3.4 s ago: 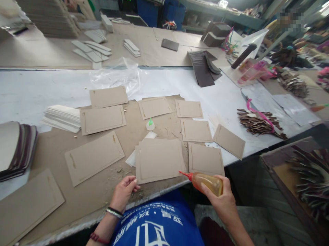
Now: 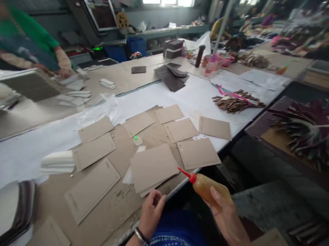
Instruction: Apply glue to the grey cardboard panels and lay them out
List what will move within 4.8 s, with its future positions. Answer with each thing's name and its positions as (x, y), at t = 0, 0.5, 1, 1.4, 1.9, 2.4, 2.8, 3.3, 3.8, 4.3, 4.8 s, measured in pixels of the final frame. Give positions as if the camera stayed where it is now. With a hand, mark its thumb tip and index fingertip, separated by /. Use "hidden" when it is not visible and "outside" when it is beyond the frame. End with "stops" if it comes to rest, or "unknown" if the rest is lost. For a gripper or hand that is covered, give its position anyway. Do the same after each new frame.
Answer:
glue bottle with red nozzle: (210, 189) (156, 169) (179, 173) (155, 168) (139, 160) (144, 174) (139, 158) (143, 181) (151, 187) (178, 183) (187, 174)
left hand: (165, 196)/(162, 201) (137, 189)/(133, 194) (133, 191)/(131, 196) (132, 189)/(131, 193) (131, 191)/(129, 194) stops
right hand: (212, 188)/(211, 182) (153, 170)/(164, 164) (179, 170)/(182, 166) (151, 169)/(162, 161) (136, 161)/(147, 152) (140, 177)/(151, 165) (136, 161)/(145, 151) (140, 184)/(149, 171) (148, 190)/(157, 178) (173, 185)/(184, 175) (183, 175)/(193, 167)

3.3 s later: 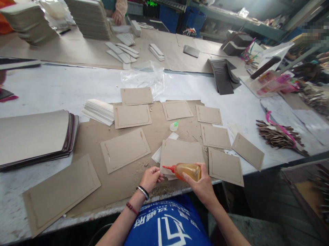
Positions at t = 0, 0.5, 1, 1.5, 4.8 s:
glue bottle with red nozzle: (187, 172) (193, 181) (220, 191) (229, 187) hidden
grey cardboard panel: (181, 158) (182, 159) (183, 158) (184, 159) (157, 95)
left hand: (161, 173)/(162, 172) (161, 173)/(162, 173) (162, 173)/(161, 173) (165, 172)/(162, 172) (146, 112)/(143, 110)
right hand: (185, 174)/(194, 166) (191, 183)/(199, 176) (216, 190)/(227, 187) (226, 186)/(237, 184) unknown

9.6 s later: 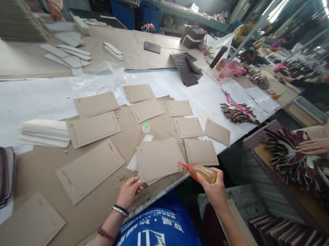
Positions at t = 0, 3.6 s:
glue bottle with red nozzle: (203, 174) (174, 166)
left hand: (143, 180)/(142, 181) (89, 216)/(86, 211)
right hand: (199, 173)/(210, 170) (173, 165)/(179, 159)

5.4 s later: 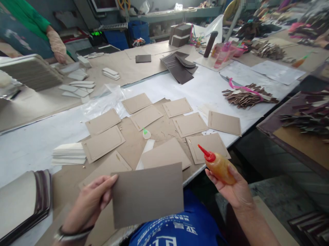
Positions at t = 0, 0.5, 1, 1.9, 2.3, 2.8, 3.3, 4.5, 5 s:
glue bottle with red nozzle: (220, 168) (214, 165) (168, 156) (166, 158) (159, 156) (166, 168) (168, 175) (200, 178) (209, 174)
grey cardboard panel: (148, 195) (166, 162) (161, 165) (160, 163) (158, 164) (159, 163) stops
left hand: (119, 177)/(113, 188) (147, 154)/(143, 160) (154, 185)/(150, 186) (154, 186)/(148, 190) (153, 185)/(147, 189) (152, 187)/(147, 189) stops
right hand: (226, 165)/(220, 160) (217, 161)/(213, 158) (165, 158)/(174, 149) (163, 160)/(172, 150) (157, 160)/(165, 149) (163, 172)/(171, 159) (165, 178)/(173, 165) (196, 180)/(206, 171) (209, 179)/(217, 170)

